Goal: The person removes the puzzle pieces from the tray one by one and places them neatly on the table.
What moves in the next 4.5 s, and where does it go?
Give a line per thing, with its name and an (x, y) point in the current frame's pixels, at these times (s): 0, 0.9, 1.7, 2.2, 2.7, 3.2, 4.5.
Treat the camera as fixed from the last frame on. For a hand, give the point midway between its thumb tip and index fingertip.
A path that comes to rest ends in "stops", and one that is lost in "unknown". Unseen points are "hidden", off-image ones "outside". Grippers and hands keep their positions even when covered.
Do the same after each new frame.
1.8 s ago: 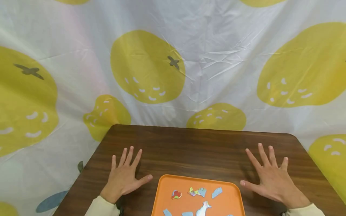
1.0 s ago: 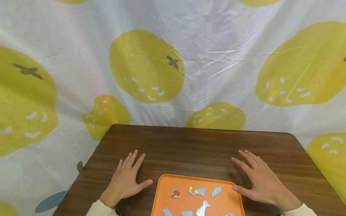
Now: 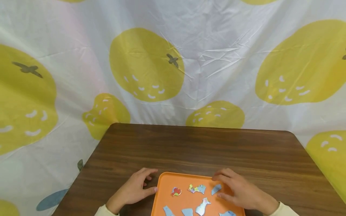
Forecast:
narrow light blue puzzle piece: (216, 190) (215, 193) (214, 194) (211, 192) (207, 185) (194, 169) (173, 145)
left hand: (161, 175) (163, 182) stops
right hand: (213, 183) (212, 188) (211, 189) (209, 187) (203, 179) (192, 164) (174, 141)

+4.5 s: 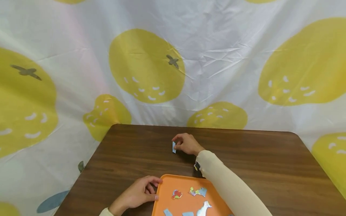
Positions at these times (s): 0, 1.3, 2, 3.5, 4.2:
right hand: (175, 142) (173, 141) (179, 148) (200, 185) (198, 186)

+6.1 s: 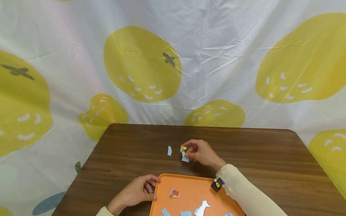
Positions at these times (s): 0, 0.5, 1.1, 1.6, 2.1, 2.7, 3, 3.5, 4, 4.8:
yellow and blue puzzle piece: (184, 154) (180, 149) stops
right hand: (185, 149) (182, 145) (180, 146) (181, 145) (183, 145) (188, 154) (190, 156) (191, 172) (199, 195) (199, 204)

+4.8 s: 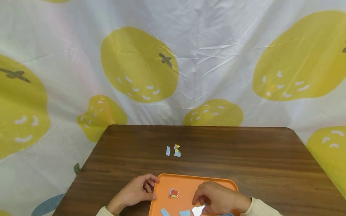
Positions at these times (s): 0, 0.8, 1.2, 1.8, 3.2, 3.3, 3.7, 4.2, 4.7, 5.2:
light blue puzzle piece with pink tip: (199, 210) (198, 201) (194, 187) (189, 166) (187, 151) stops
right hand: (198, 203) (196, 194) (193, 178) (189, 160) (189, 145) (189, 145) (189, 143) (186, 149) (179, 164) (174, 182)

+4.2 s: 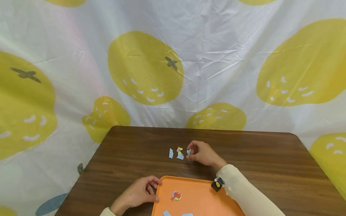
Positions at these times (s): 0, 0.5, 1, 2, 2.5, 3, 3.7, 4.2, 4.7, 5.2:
round red puzzle piece: (176, 196) (176, 196) (176, 196) (176, 196) (178, 192) (182, 177) (191, 159) (200, 156) stops
right hand: (189, 151) (182, 166) (176, 185) (178, 193) (178, 186) (182, 173) (191, 156) (199, 152) stops

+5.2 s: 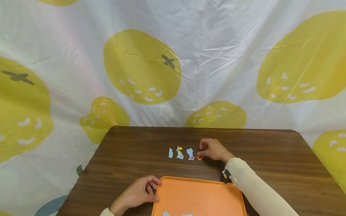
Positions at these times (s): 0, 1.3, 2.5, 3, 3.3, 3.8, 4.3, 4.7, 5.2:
wide light blue puzzle piece: (188, 215) (188, 215) (188, 215) (188, 215) (188, 215) outside outside outside (195, 196)
right hand: (200, 149) (195, 158) (188, 194) (189, 208) (187, 210) (187, 215) (188, 214) (187, 211) (194, 189)

